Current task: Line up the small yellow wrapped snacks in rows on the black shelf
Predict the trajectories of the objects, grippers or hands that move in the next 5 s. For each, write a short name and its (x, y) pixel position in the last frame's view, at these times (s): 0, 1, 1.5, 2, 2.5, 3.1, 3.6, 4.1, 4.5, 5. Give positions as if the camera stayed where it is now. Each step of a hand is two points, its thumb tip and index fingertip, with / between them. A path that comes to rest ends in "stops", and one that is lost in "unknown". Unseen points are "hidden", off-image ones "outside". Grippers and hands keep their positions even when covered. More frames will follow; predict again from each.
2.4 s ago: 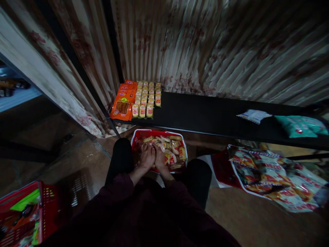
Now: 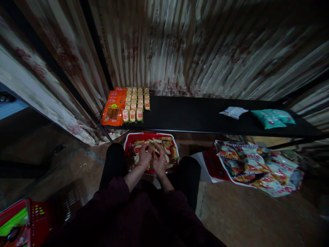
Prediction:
right hand: (155, 153)/(156, 145) (156, 147)/(160, 141) (156, 148)/(159, 142) unknown

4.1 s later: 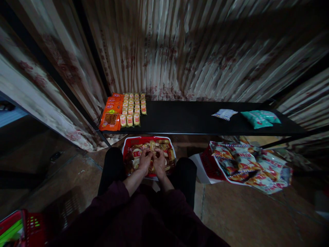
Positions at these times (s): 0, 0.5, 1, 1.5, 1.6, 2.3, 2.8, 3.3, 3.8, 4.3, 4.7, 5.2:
small yellow wrapped snack: (152, 146) (149, 146) (148, 146) (149, 146) (150, 146) (152, 146) (153, 146) (153, 143) (152, 133) (149, 119) (147, 114) (145, 112)
left hand: (152, 153)/(151, 150) (150, 151)/(149, 147) (149, 150)/(148, 150) (151, 152)/(150, 151) (150, 153)/(148, 151) (148, 153)/(149, 149) (150, 153)/(151, 148) (150, 151)/(151, 146) (148, 141)/(149, 138) (146, 128)/(147, 123) (146, 120)/(148, 118) (146, 116)/(148, 115)
right hand: (153, 153)/(154, 150) (151, 154)/(152, 148) (152, 153)/(151, 150) (153, 155)/(152, 148) (153, 156)/(151, 150) (153, 151)/(153, 149) (154, 151)/(155, 146) (153, 148)/(154, 143) (152, 137)/(153, 133) (150, 125)/(151, 121) (147, 119)/(149, 116) (147, 117)/(147, 114)

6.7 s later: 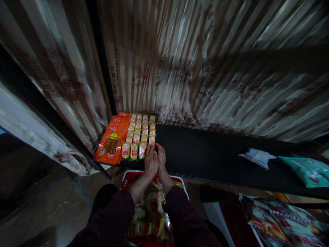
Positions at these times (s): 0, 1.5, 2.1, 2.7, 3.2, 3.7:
left hand: (157, 150)/(156, 145) (153, 203)/(157, 196) (132, 189)/(135, 184) unknown
right hand: (155, 150)/(152, 145) (153, 200)/(149, 189) (143, 198)/(139, 187) unknown

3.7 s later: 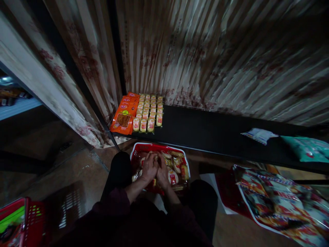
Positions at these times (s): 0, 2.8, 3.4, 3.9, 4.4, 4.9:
left hand: (154, 160)/(158, 156) (161, 170)/(164, 164) (165, 168)/(164, 165) unknown
right hand: (156, 162)/(155, 154) (167, 170)/(169, 164) (166, 172)/(168, 164) (168, 174)/(169, 165) (167, 173)/(167, 166) (166, 173)/(166, 166)

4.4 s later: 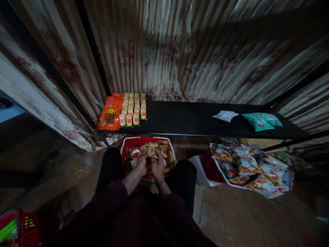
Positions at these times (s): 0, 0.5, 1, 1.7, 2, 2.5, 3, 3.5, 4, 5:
small yellow wrapped snack: (151, 150) (150, 152) (151, 151) (154, 149) (155, 150) (153, 150) (155, 150) (155, 149) (154, 147) (148, 124)
right hand: (154, 157)/(154, 151) (152, 157)/(152, 151) (152, 157)/(153, 152) (155, 155)/(155, 152) (157, 157)/(156, 154) (156, 158)/(154, 153) (154, 155)/(155, 153) (157, 154)/(157, 151) (157, 153)/(157, 148) (150, 130)/(150, 126)

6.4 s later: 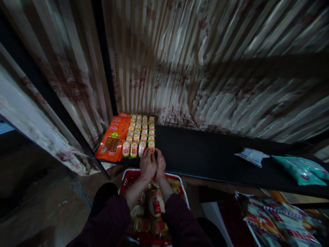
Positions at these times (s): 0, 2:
left hand: (152, 155)/(152, 149) (151, 191)/(155, 187)
right hand: (154, 155)/(153, 150) (157, 190)/(152, 183)

